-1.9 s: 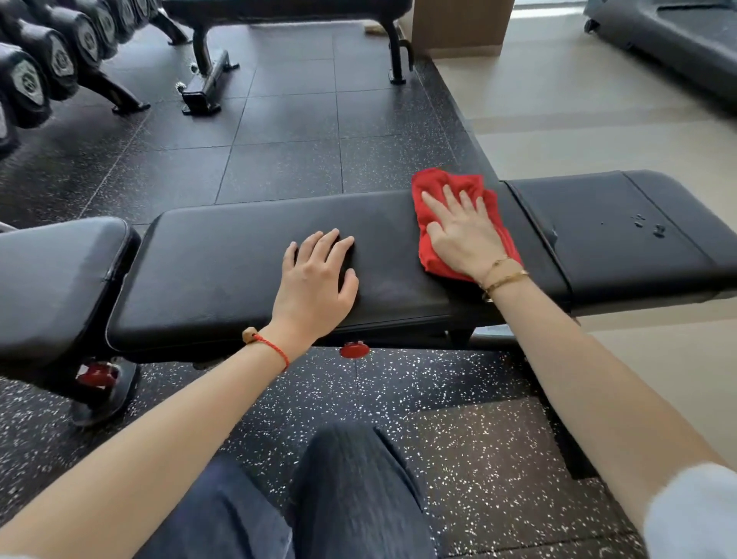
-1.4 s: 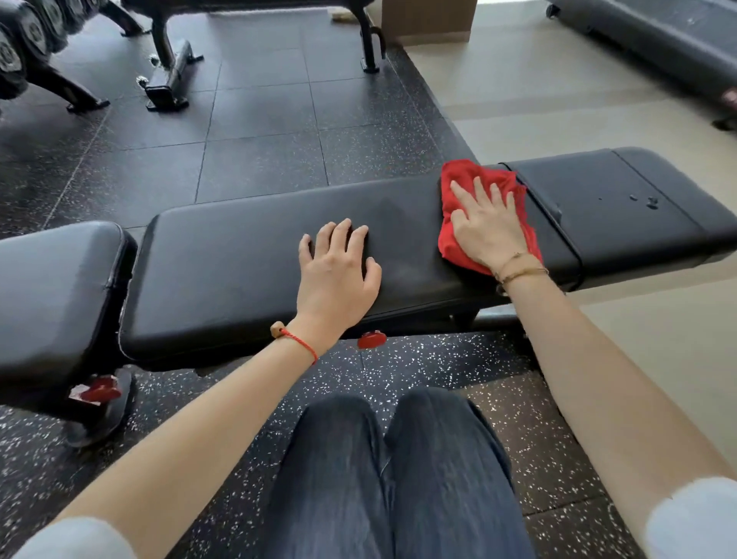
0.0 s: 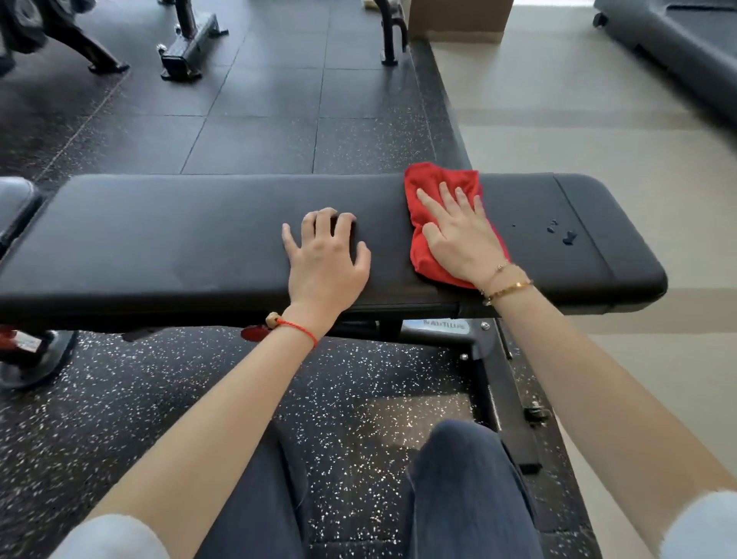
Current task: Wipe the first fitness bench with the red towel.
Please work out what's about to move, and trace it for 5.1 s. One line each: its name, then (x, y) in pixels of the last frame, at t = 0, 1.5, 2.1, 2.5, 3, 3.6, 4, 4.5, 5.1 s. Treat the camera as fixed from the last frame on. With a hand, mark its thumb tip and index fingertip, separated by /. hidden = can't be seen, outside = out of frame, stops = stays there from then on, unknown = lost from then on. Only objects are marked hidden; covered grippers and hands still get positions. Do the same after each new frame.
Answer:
red towel: (453, 225) (456, 229) (503, 217) (513, 253) (515, 253) (525, 244) (565, 217) (573, 212) (587, 216)
left hand: (359, 245)/(350, 225) (357, 246)/(352, 220) (366, 243)/(350, 215) (422, 245)/(409, 213) (421, 247)/(408, 218) stops
right hand: (430, 223)/(424, 188) (440, 229)/(425, 195) (485, 211)/(478, 181) (492, 255)/(483, 214) (493, 254)/(481, 214) (503, 242)/(492, 204) (545, 212)/(541, 182) (553, 208)/(549, 178) (569, 212)/(562, 182)

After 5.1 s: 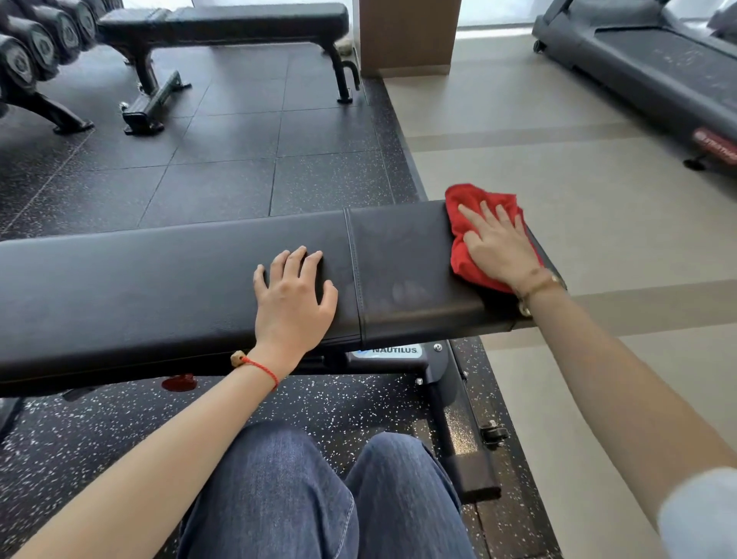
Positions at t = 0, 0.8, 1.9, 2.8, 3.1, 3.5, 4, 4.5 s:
red towel: (489, 236) (504, 232) (384, 248) (370, 259) (377, 269) (442, 240) (489, 229) (423, 257)
left hand: (326, 283)/(314, 257) (325, 284)/(315, 258) (262, 293)/(249, 268) stops
right hand: (471, 234)/(465, 206) (483, 227)/(480, 199) (356, 250)/(347, 215) (355, 260)/(339, 229) (354, 274)/(337, 240) (415, 240)/(413, 206) (470, 227)/(469, 199) (397, 258)/(383, 225)

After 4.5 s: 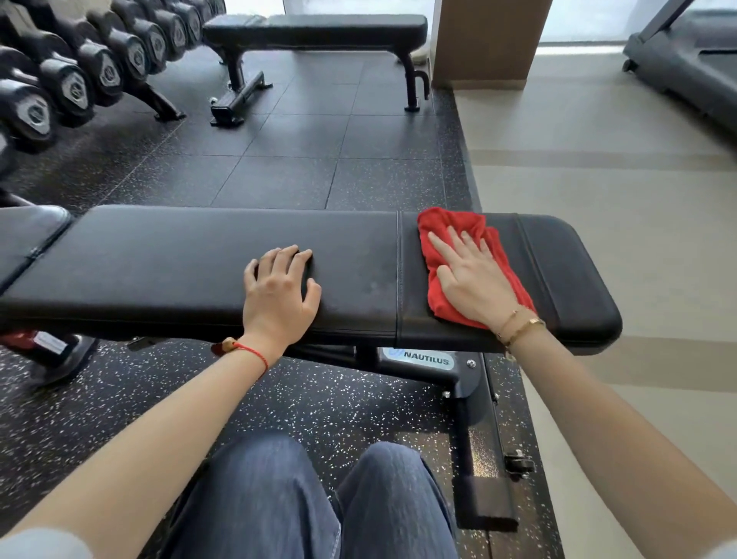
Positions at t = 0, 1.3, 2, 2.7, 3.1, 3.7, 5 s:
red towel: (470, 267) (363, 235) (358, 237) (348, 234) (307, 266) (354, 272) (461, 262)
left hand: (310, 281)/(304, 258) (214, 269)/(216, 246) (213, 269)/(215, 245) (214, 268)/(214, 245) (214, 269)/(215, 245) (218, 270)/(215, 245) (303, 275)/(305, 255)
right hand: (443, 265)/(434, 230) (336, 234)/(340, 203) (328, 233)/(334, 203) (319, 230)/(323, 202) (289, 268)/(274, 235) (329, 270)/(329, 234) (436, 257)/(442, 224)

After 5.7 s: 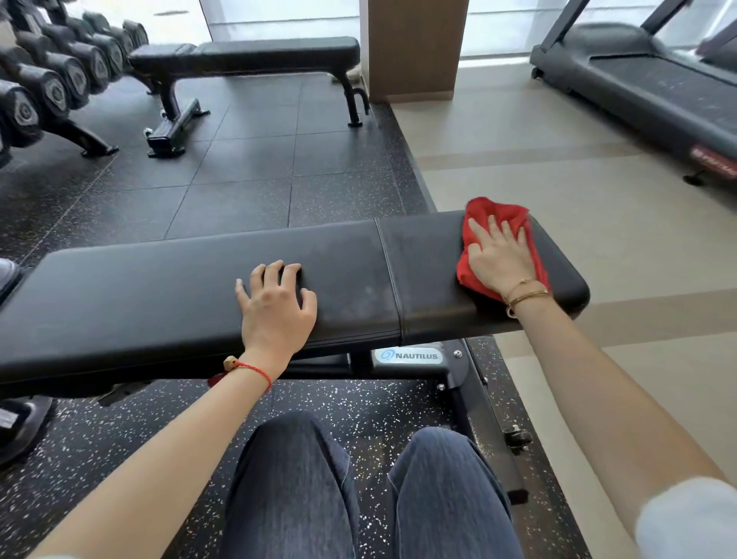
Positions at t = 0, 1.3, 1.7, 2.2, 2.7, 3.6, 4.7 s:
red towel: (500, 249) (422, 247) (390, 289) (424, 268) (370, 257) (308, 258) (347, 274)
left hand: (302, 292)/(294, 270) (302, 291)/(294, 270) (300, 291)/(294, 269) (301, 290)/(293, 269) (287, 288)/(279, 265) (223, 294)/(216, 274) (221, 298)/(214, 275)
right hand: (476, 243)/(473, 218) (398, 247)/(393, 218) (371, 294)/(350, 262) (399, 265)/(391, 237) (344, 255)/(338, 227) (283, 262)/(269, 232) (327, 274)/(315, 244)

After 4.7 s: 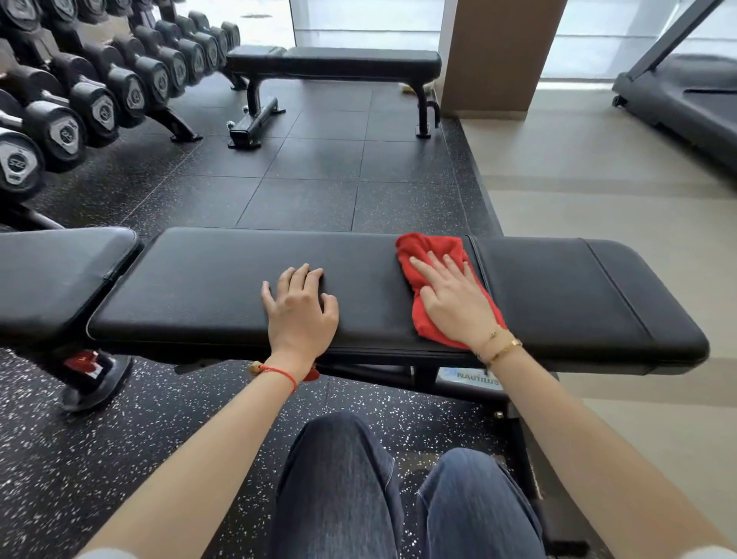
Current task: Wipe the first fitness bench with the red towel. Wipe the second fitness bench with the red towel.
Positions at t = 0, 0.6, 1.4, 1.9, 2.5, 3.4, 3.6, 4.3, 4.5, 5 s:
red towel: (444, 289) (455, 296) (533, 288) (508, 291) (490, 302) outside hidden hidden hidden hidden
left hand: (323, 295)/(317, 272) (322, 294)/(317, 273) (406, 299)/(400, 277) (403, 300)/(399, 278) (398, 300)/(399, 287) outside/(441, 28) unknown
right hand: (426, 287)/(416, 256) (431, 293)/(427, 262) (516, 282)/(516, 252) (520, 284)/(552, 272) (482, 295)/(505, 272) outside unknown

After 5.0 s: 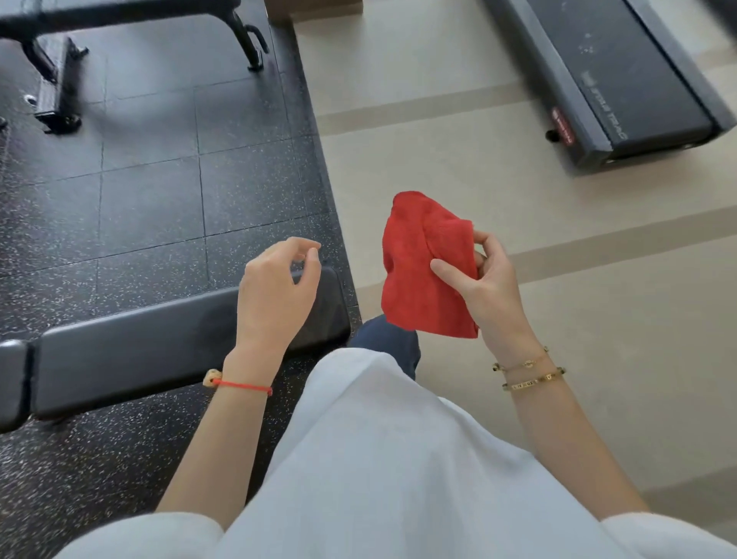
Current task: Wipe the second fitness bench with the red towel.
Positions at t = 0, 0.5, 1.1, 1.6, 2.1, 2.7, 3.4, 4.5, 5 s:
red towel: (428, 267) (408, 111) outside outside outside outside outside outside outside
left hand: (310, 251)/(317, 247) (312, 117)/(315, 117) (259, 2)/(263, 7) outside outside outside outside outside outside
right hand: (433, 263)/(454, 239) (410, 102)/(423, 87) outside outside outside outside outside outside outside

